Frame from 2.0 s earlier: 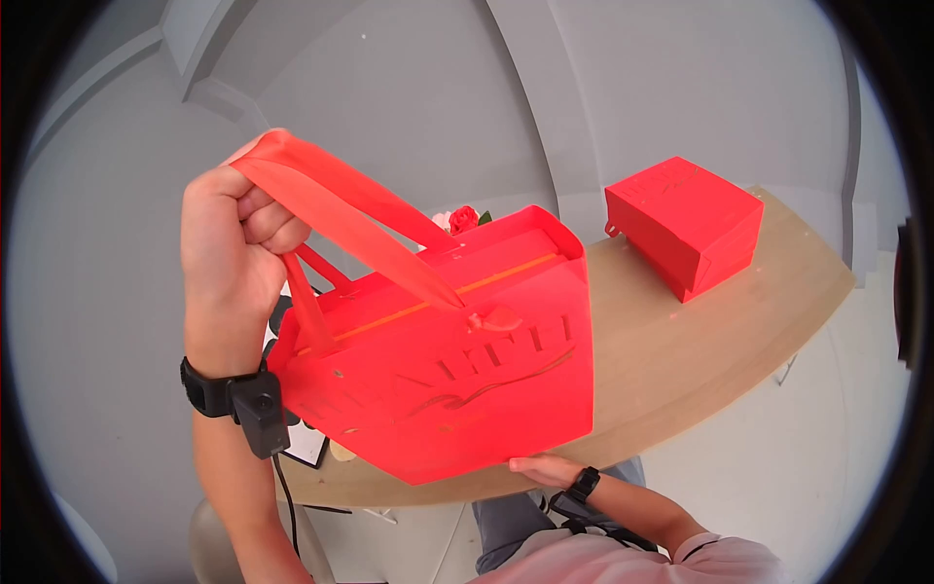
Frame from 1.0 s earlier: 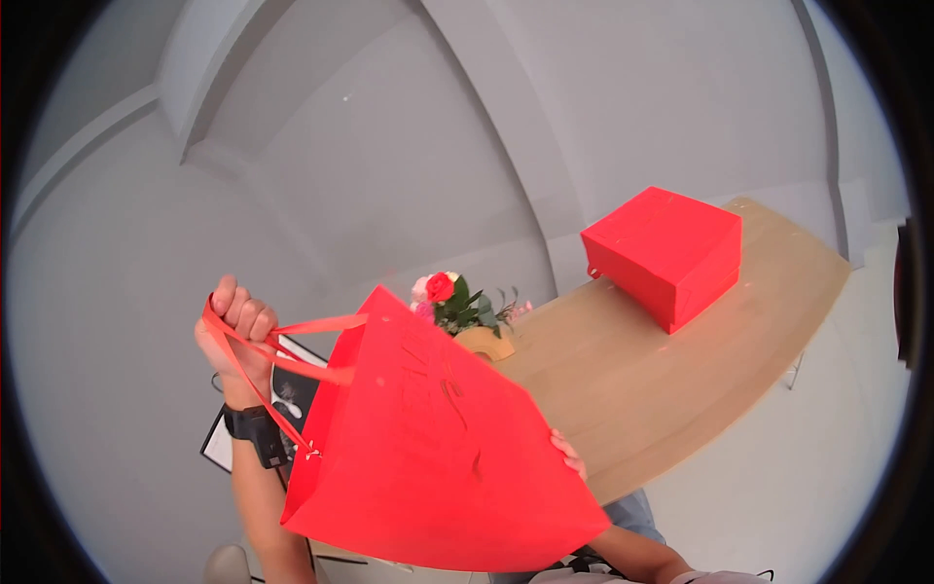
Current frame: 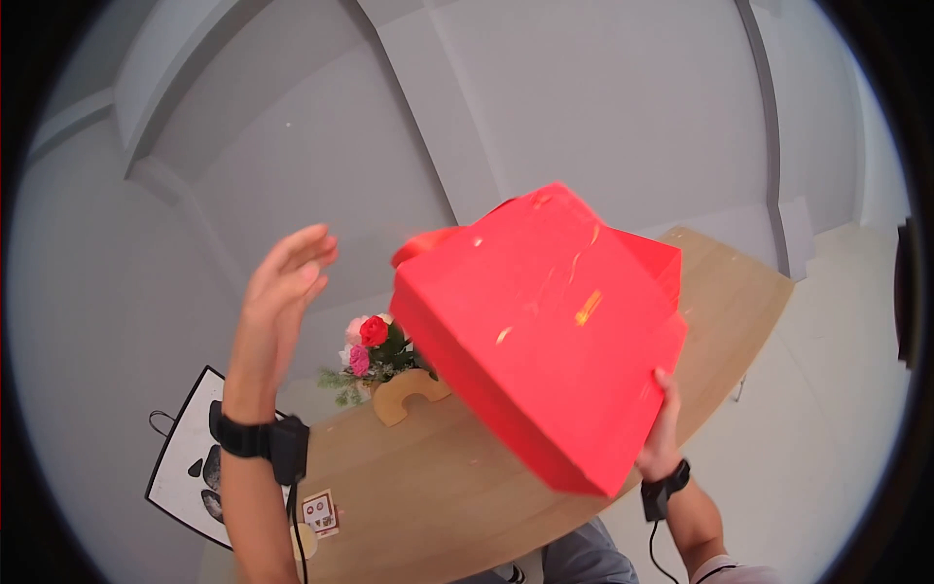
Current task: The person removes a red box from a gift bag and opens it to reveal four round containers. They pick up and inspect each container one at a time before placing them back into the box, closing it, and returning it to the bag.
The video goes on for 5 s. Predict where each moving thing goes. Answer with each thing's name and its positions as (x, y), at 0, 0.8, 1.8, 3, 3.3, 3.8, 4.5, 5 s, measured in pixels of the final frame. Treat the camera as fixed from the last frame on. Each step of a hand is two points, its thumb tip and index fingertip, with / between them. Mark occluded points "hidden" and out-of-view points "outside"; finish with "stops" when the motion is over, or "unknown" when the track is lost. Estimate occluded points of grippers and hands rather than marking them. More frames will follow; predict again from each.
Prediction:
red gift bag: (543, 336) (595, 240) stops
left hand: (319, 274)/(331, 240) (378, 496)/(390, 484) (385, 517)/(394, 509) (401, 503)/(400, 521) (399, 494)/(403, 514) (385, 479)/(391, 503) stops
right hand: (657, 370)/(623, 360) (653, 222)/(644, 234) (657, 216)/(666, 257) (486, 443)/(497, 456) (486, 447)/(497, 457) (496, 444)/(499, 459) (501, 456)/(491, 463) (499, 458)/(491, 465)

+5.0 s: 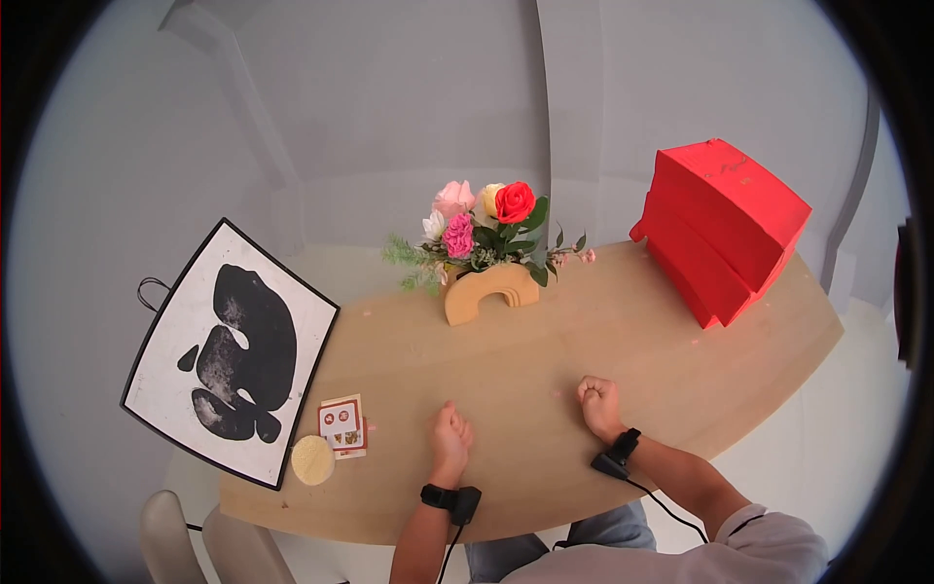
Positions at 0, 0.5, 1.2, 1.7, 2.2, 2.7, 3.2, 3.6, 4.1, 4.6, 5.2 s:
left hand: (447, 400)/(446, 430) (450, 402)/(449, 432) (454, 403)/(453, 434) (452, 403)/(453, 434) (452, 402)/(456, 432) (463, 399)/(462, 426) (466, 402)/(462, 426) (467, 403)/(465, 426) (468, 404)/(470, 424) (557, 384)/(553, 403) (644, 190)/(635, 195)
right hand: (591, 396)/(582, 402) (592, 396)/(583, 403) (592, 396)/(581, 404) (592, 395)/(582, 402) (596, 395)/(586, 400) (579, 396)/(571, 400) (568, 388)/(575, 409) (566, 390)/(576, 409) (567, 390)/(577, 408) (714, 360)/(706, 370) (795, 262)/(786, 260)

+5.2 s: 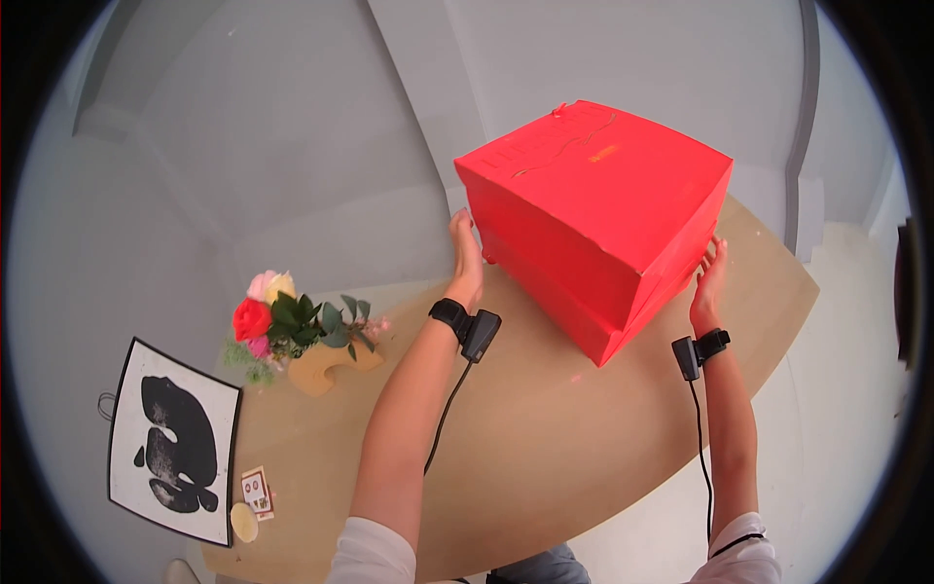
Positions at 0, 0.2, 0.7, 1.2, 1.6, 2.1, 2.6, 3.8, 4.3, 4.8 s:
red gift bag: (595, 197) (599, 199) (610, 212) (752, 304) (777, 354) (765, 366) (755, 342) stops
red gift bag: (572, 285) (572, 292) (584, 319) (680, 387) (695, 439) (689, 443) (688, 412) (696, 393) stops
red square box: (569, 324) (569, 324) (569, 324) (569, 324) (569, 324) (569, 324) (569, 324) (578, 262) (504, 357) (413, 452)
left hand: (462, 212)/(470, 213) (467, 200)/(491, 201) (477, 203)/(504, 197) (608, 259)/(627, 253) (650, 305)/(658, 314) (646, 320)/(653, 329) (646, 344)/(636, 335) (517, 241)/(507, 235) (423, 354)/(412, 335) (317, 447)/(311, 422)
right hand: (724, 242)/(716, 236) (719, 232)/(701, 224) (729, 249)/(704, 231) (800, 412)/(782, 390) (801, 458)/(786, 435) (796, 439)/(779, 417) (771, 435)/(757, 412) (565, 340)/(592, 325) (496, 493)/(534, 441) outside/(476, 543)

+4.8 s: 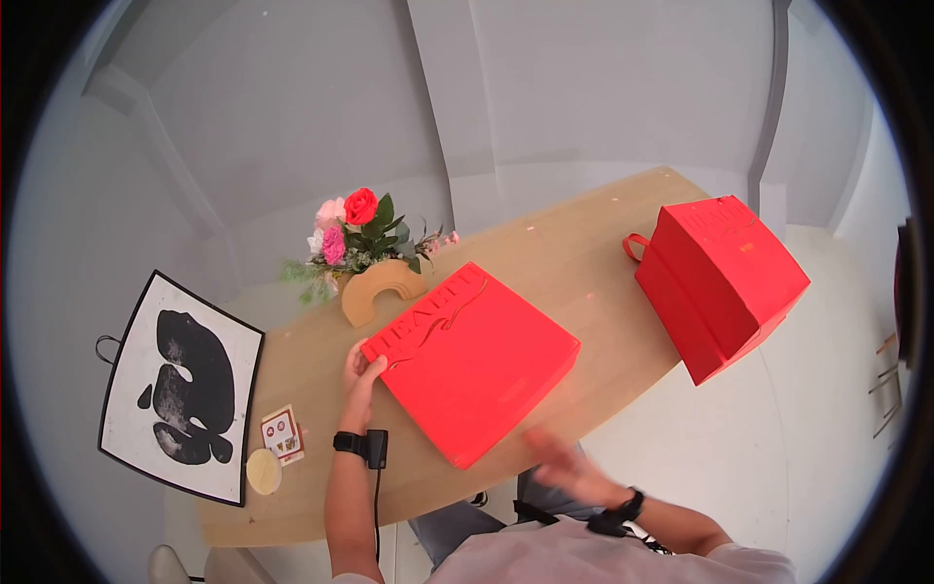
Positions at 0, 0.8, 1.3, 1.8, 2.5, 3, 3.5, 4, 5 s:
red gift bag: (730, 267) (731, 266) (724, 241) (713, 214) stops
red gift bag: (689, 314) (689, 311) (685, 290) (671, 264) stops
red square box: (471, 361) (444, 366) (441, 398) (418, 430) (380, 449) (373, 471) (373, 470) (357, 472) (360, 458)
left hand: (383, 357)/(371, 338) (355, 376)/(344, 353) (340, 391)/(334, 367) (339, 421)/(328, 398) (360, 424)/(371, 403) (365, 444)/(371, 422) (364, 446)/(345, 414) (367, 460)/(318, 413) (376, 469)/(360, 436)
right hand: (553, 465)/(548, 424) (780, 314)/(761, 316) (771, 296)/(762, 285) (665, 291)/(671, 291) (496, 406)/(487, 400) (493, 429)/(491, 401) (496, 454)/(493, 389) (472, 423)/(486, 355) (475, 442)/(477, 376)

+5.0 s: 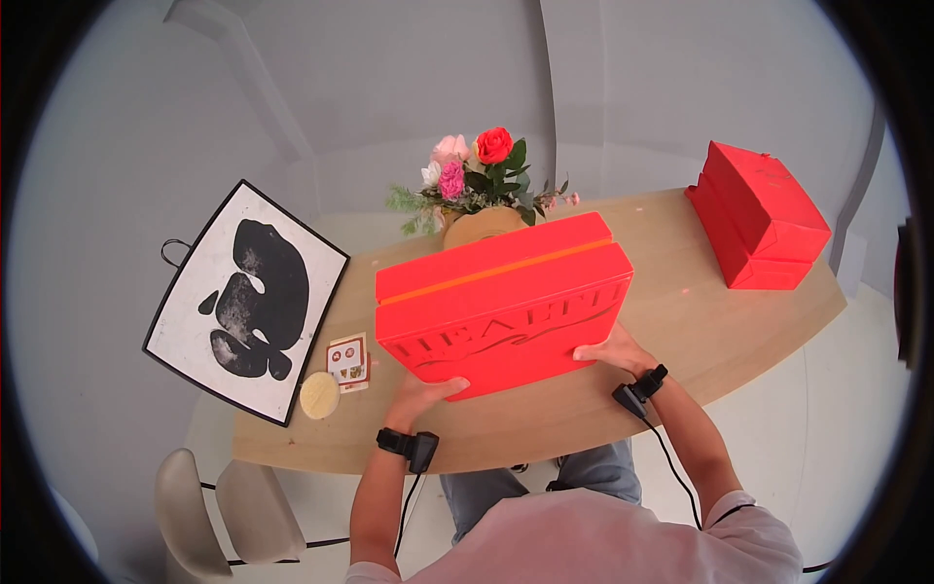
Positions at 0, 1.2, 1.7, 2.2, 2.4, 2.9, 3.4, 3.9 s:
red square box: (504, 310) (568, 285) (444, 291) (452, 312) (490, 318) (519, 323) (514, 320) (510, 318)
left hand: (466, 382)/(452, 350) (530, 368)/(466, 295) (382, 366)/(402, 335) (399, 382)/(418, 356) (399, 379)/(419, 359) (431, 359)/(448, 350) (435, 351)/(451, 344) (436, 350)/(451, 342)
right hand: (571, 359)/(574, 302) (643, 308)/(620, 286) (529, 452)/(552, 260) (496, 412)/(506, 291) (567, 351)/(571, 274) (604, 319)/(583, 289) (597, 321)/(576, 296) (596, 319)/(575, 298)

